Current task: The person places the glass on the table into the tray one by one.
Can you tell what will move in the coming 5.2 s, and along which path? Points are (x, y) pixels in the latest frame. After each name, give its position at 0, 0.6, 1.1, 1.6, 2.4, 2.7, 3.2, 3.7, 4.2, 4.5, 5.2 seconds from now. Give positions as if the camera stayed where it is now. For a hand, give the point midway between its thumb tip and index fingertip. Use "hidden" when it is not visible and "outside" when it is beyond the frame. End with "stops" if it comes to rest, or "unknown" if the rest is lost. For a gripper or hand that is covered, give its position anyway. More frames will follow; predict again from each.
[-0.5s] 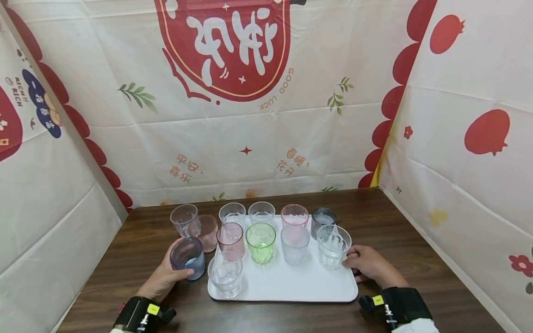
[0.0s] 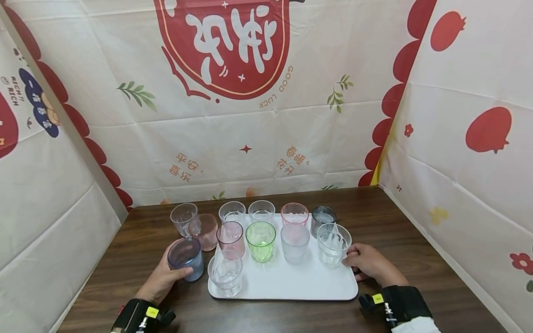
blue glass: (187, 259) (169, 275) (175, 271) (214, 259) (259, 267) (265, 268) stops
left hand: (197, 254) (178, 268) (183, 264) (223, 253) (271, 263) (277, 265) (277, 265) (273, 267) (275, 270) (274, 271) (261, 298)

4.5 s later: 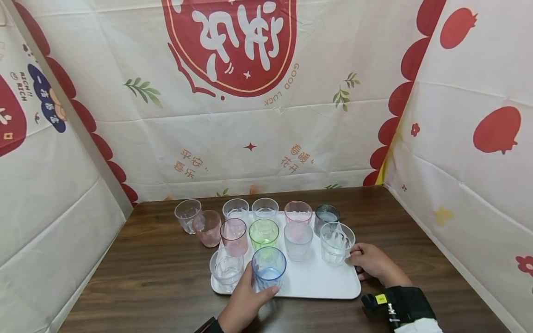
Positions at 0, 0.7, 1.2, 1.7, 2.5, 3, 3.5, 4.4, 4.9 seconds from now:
clear glass: (189, 216) (189, 216) (189, 216) (189, 216) (189, 216) (190, 215) (191, 215) (189, 215) (175, 224)
left hand: (277, 269) (264, 296) (238, 298) (199, 257) (189, 220) (190, 216) (195, 212) (195, 211) (180, 220)

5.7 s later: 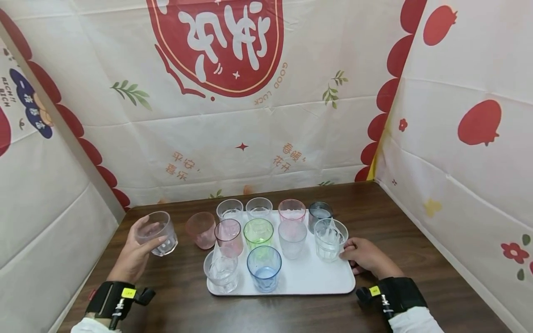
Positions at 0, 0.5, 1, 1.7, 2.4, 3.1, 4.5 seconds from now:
clear glass: (157, 233) (191, 227) (232, 230) (295, 252) (313, 268) (304, 266) (301, 267)
left hand: (165, 226) (200, 220) (243, 224) (306, 245) (323, 264) (311, 262) (297, 299)

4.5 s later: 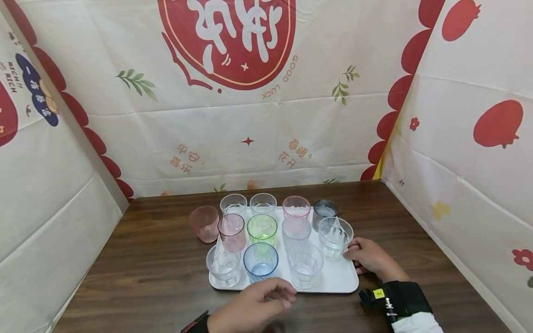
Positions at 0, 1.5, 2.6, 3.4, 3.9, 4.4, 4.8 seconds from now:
pink glass: (205, 224) (205, 224) (205, 224) (206, 224) (201, 228) (187, 220) (195, 212)
left hand: (301, 299) (153, 218) (190, 211) (214, 220) (209, 222) (193, 213) (200, 203)

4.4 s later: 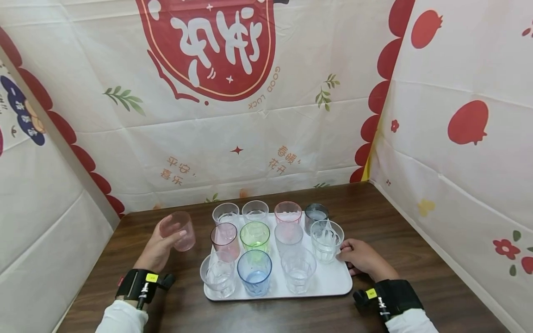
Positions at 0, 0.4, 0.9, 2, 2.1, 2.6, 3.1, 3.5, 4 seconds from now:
pink glass: (179, 231) (186, 222) (214, 215) (304, 253) (313, 256) (350, 270) (346, 270) (339, 265) (337, 266)
left hand: (186, 224) (192, 213) (222, 208) (317, 246) (326, 250) (363, 267) (359, 268) (350, 262) (348, 267)

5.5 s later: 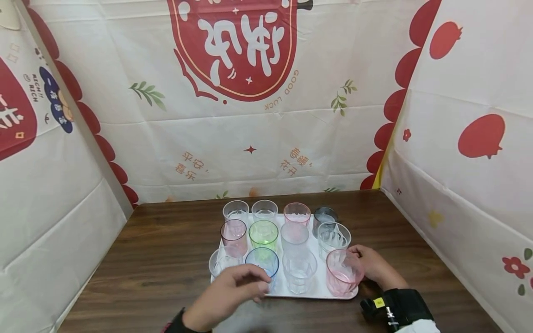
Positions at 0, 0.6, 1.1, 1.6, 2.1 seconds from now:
left hand: (276, 285) (180, 233) (211, 269) (227, 280) (231, 274)
right hand: (353, 256) (355, 255) (357, 269) (349, 277) (350, 276)

